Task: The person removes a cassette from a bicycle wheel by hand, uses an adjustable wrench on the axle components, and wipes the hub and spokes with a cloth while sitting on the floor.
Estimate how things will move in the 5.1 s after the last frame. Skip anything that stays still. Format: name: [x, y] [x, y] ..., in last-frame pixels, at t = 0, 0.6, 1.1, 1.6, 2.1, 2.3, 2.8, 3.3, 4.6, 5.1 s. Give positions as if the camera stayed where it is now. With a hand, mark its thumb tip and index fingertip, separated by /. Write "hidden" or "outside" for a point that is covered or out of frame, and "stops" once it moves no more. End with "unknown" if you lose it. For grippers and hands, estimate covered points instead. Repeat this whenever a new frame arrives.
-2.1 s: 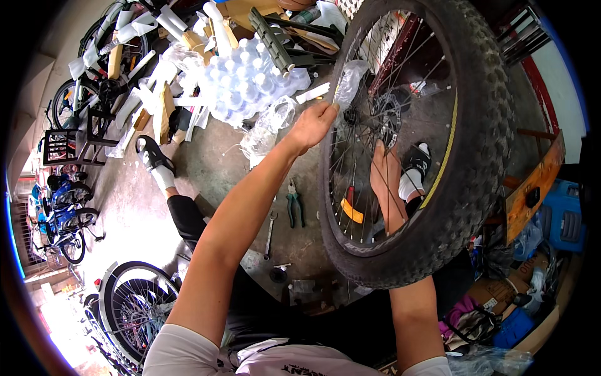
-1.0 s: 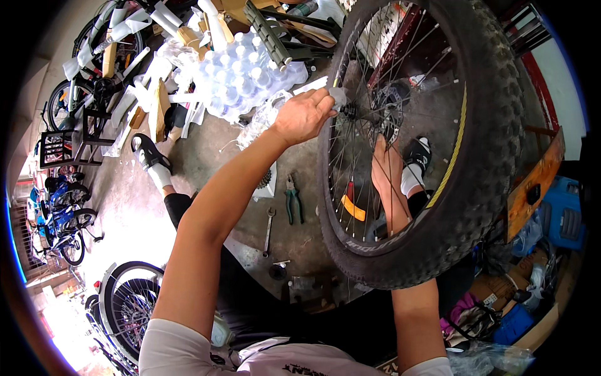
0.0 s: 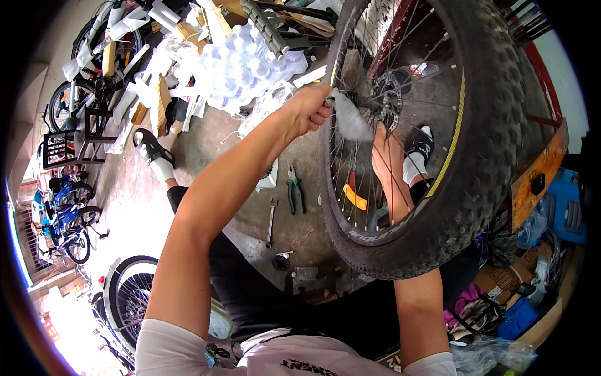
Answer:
small clear plastic bag: [350, 118] [351, 116] [334, 68] [331, 98] [347, 103] [345, 68] [336, 122] [340, 70] [325, 113] [331, 116]
left hand: [332, 89]/[326, 108] [330, 104]/[328, 90] [324, 90]/[313, 104] [328, 99]/[320, 80] [330, 86]/[323, 105] [326, 81]/[317, 95] [323, 87]/[324, 108] [327, 84]/[320, 104] [326, 85]/[318, 79] [332, 94]/[320, 89]
right hand: [381, 127]/[385, 126] [376, 130]/[382, 126] [369, 127]/[373, 126] [381, 126]/[387, 126] [377, 124]/[381, 127] [384, 125]/[388, 128] [381, 127]/[382, 126] stops

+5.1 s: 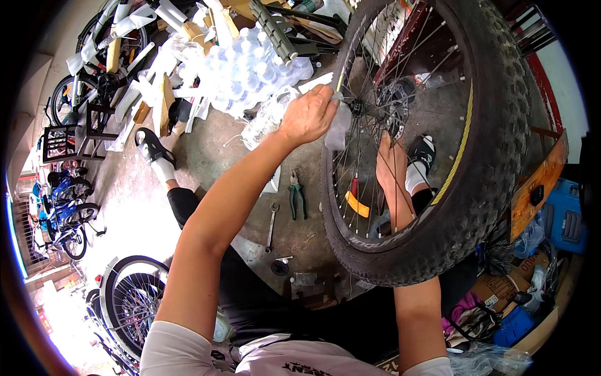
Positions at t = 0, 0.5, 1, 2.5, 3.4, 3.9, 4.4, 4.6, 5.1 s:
small clear plastic bag: [338, 124] [347, 80] [347, 128] [339, 93] [340, 128] [347, 81] [341, 84] [341, 89] [337, 106]
left hand: [340, 102]/[328, 97] [336, 107]/[330, 96] [342, 110]/[335, 95] [328, 94]/[325, 113] [332, 112]/[332, 96] [296, 82]/[317, 87] [279, 103]/[289, 110] [316, 116]/[310, 105] [337, 99]/[330, 97]

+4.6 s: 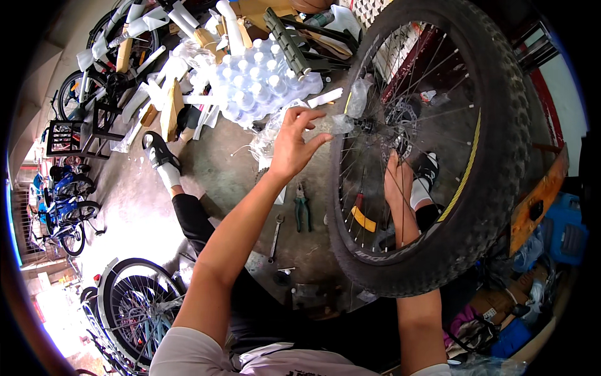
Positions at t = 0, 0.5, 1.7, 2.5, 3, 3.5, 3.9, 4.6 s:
small clear plastic bag: [352, 106] [347, 123] [345, 131] [349, 132] [349, 144] [353, 107] [340, 123] [354, 141]
left hand: [327, 132]/[321, 121] [347, 116]/[340, 113] [345, 120]/[337, 110] [347, 113]/[340, 123] [340, 128]/[340, 112] [344, 107]/[337, 126] [334, 127]/[332, 111] [346, 105]/[336, 129]

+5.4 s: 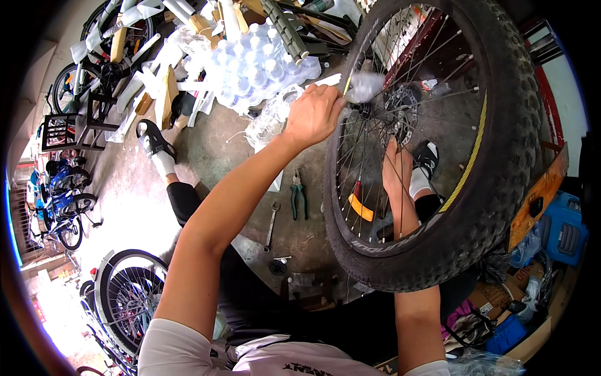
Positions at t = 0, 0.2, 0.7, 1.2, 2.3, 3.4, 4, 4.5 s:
small clear plastic bag: [362, 87] [346, 105] [338, 123] [342, 93] [347, 94] [350, 124] [341, 119] [341, 122]
left hand: [343, 103]/[337, 99] [340, 89]/[333, 113] [334, 112]/[338, 97] [331, 84]/[326, 113] [326, 93]/[319, 89] [329, 109]/[334, 96] [336, 87]/[330, 115] [336, 109]/[336, 95]

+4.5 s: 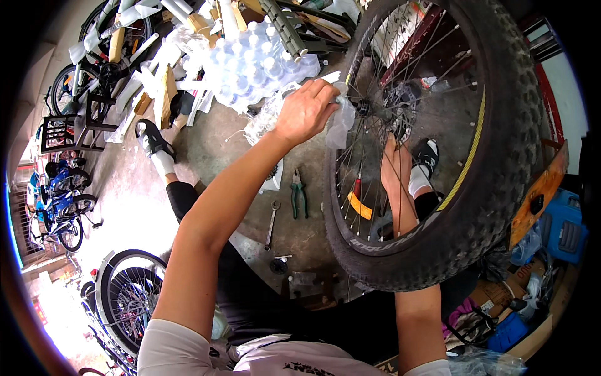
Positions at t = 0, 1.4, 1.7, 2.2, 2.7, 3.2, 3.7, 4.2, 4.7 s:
bicycle wheel with knobby black tire: [430, 130] [430, 129] [431, 130] [432, 128] [433, 128] [429, 129] [425, 132] [418, 141] [424, 141]
small clear plastic bag: [340, 120] [353, 76] [349, 80] [348, 118] [353, 115] [284, 103] [249, 155] [212, 137] [184, 149]
left hand: [335, 107]/[335, 93] [319, 82]/[313, 88] [339, 106]/[337, 94] [334, 82]/[331, 111] [338, 100]/[337, 92] [277, 108]/[278, 103] [250, 165]/[249, 167] [218, 146]/[218, 147] [191, 161]/[191, 162]
right hand: [391, 137]/[394, 136] [391, 138]/[393, 138] [391, 138]/[395, 137] [392, 138]/[395, 139] [393, 137]/[395, 140] [393, 137]/[397, 139] [399, 139]/[396, 140] [408, 141]/[403, 146] [412, 140]/[404, 146]

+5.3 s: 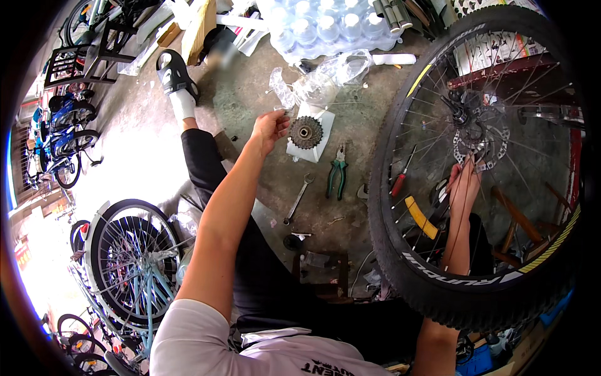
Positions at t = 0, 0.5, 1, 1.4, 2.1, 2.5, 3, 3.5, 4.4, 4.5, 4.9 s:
bicycle wheel with knobby black tire: [481, 160] [481, 165] [476, 168] [477, 170] [458, 171] [456, 172] [460, 170] [465, 163] [463, 172] stops
small clear plastic bag: [282, 89] [326, 72] [337, 67] [350, 64] [337, 66] stops
white foam wrapping piece: hidden hidden hidden hidden hidden hidden hidden [231, 79] [188, 65] [187, 64] [221, 92]
left hand: [281, 112]/[283, 113] [317, 84]/[315, 86] [331, 73]/[331, 77] [334, 66]/[327, 63] [228, 137]/[224, 132] [238, 140]/[226, 139] [238, 134]/[224, 137] [246, 71]/[245, 64] [201, 74]/[192, 76] [199, 69]/[189, 67] [210, 101]/[212, 94]
right hand: [472, 158]/[458, 164] [471, 164]/[464, 162] [472, 165]/[455, 173] [475, 165]/[460, 173] [480, 163]/[463, 165] [482, 160]/[464, 169] [480, 170]/[470, 162] [480, 184]/[481, 174] [485, 173]/[479, 163] stops

